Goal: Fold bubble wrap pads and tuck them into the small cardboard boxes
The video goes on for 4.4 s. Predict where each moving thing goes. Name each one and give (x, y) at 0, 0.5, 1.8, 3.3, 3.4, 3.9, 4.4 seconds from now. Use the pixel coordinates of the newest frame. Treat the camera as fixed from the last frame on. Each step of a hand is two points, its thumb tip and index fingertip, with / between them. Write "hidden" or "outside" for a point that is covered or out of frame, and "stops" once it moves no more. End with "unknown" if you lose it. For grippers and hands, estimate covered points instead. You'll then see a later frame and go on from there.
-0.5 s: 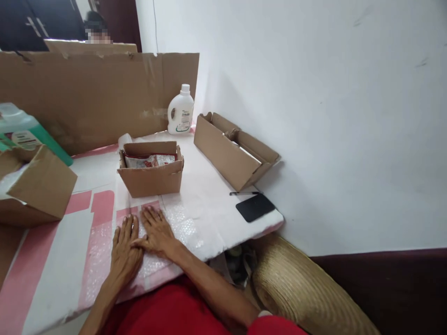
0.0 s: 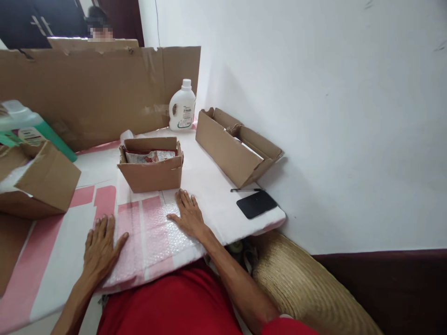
bubble wrap sheet: (148, 240) (140, 240) (149, 233) (147, 231) (146, 230) (144, 232) (159, 226)
left hand: (124, 234)/(112, 218) (115, 252)/(102, 230) (100, 250)/(101, 249) (112, 262)/(112, 245) (111, 264)/(115, 253) (100, 268)/(105, 260) (143, 230)/(135, 216)
right hand: (167, 214)/(176, 193) (160, 236)/(168, 206) (190, 220)/(195, 228) (156, 248)/(153, 237) (140, 256)/(138, 252) (109, 264)/(116, 261) (165, 225)/(166, 235)

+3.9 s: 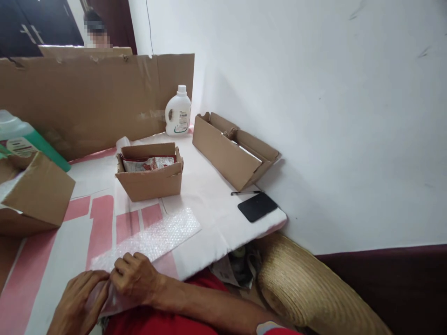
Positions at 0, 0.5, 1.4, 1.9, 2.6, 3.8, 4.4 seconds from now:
bubble wrap sheet: (145, 244) (161, 238) (173, 231) (171, 235) (172, 235) stops
left hand: (99, 289)/(104, 279) (145, 243)/(135, 228) (167, 247)/(170, 231) (171, 261)/(177, 241) (167, 259)/(165, 246) (150, 258)/(162, 250) (162, 243)/(169, 228)
right hand: (109, 284)/(116, 279) (168, 236)/(170, 247) (174, 230)/(176, 225) (171, 254)/(174, 222) (194, 223)/(193, 224) (170, 266)/(171, 251) (181, 236)/(183, 234)

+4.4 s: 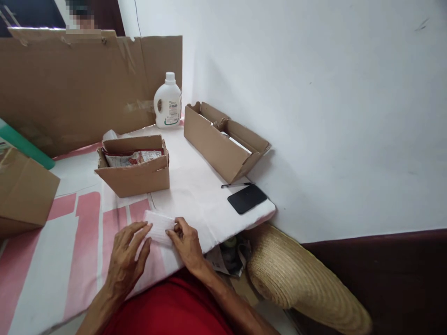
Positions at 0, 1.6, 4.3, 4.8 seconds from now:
bubble wrap sheet: (160, 228) (116, 108) outside hidden
small cardboard box with snack packets: (135, 169) (133, 157) outside outside
left hand: (147, 239)/(153, 224) (88, 156)/(91, 154) (35, 214)/(36, 203) unknown
right hand: (168, 231)/(170, 229) (144, 125)/(143, 123) outside/(10, 230) (49, 248)/(57, 228)

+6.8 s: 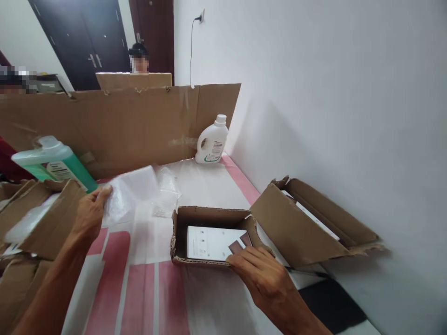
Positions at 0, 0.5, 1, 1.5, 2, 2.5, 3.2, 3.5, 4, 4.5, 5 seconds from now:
bubble wrap sheet: (130, 194) (133, 254) outside outside outside (159, 327) (158, 332) (155, 333) outside outside outside
small cardboard box with white carton: (215, 238) (213, 278) stops
right hand: (239, 261)/(229, 269) outside/(155, 332) (153, 328)/outside (179, 306)/(182, 300) (200, 277)/(200, 276) outside/(146, 289) (161, 320)/(174, 277) (179, 332)/(188, 287) outside outside outside

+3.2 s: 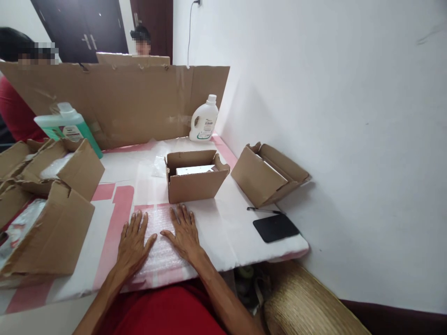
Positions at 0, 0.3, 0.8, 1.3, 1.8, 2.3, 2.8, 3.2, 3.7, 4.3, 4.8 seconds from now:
bubble wrap sheet: (159, 247) (157, 246) (158, 251) (157, 249) (156, 241) (152, 241) (155, 240) (160, 245) (167, 266) (180, 245) (177, 242)
left hand: (152, 235)/(146, 215) (139, 250)/(131, 228) (123, 284)/(137, 259) (127, 268)/(130, 264) (128, 250)/(123, 242) (164, 256)/(166, 233) (143, 258)/(144, 241) (147, 268)/(152, 258) (149, 273)/(162, 262) (169, 253)/(164, 259) (167, 243)/(163, 233)
right hand: (162, 231)/(171, 209) (174, 237)/(181, 214) (191, 281)/(181, 248) (191, 254)/(186, 255) (190, 240)/(191, 245) (151, 265)/(157, 230) (163, 256)/(168, 229) (156, 254)/(155, 251) (179, 260)/(169, 257) (193, 253)/(193, 247) (189, 242)/(190, 238)

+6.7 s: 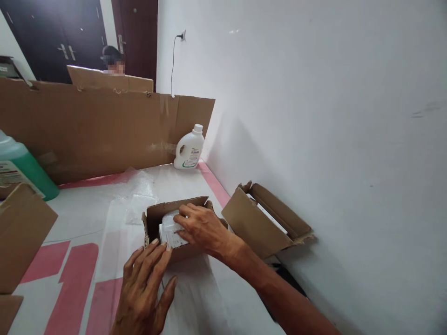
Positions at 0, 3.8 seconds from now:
left hand: (165, 274)/(172, 253) (178, 254)/(164, 229)
right hand: (178, 233)/(178, 227) (300, 223)/(321, 216)

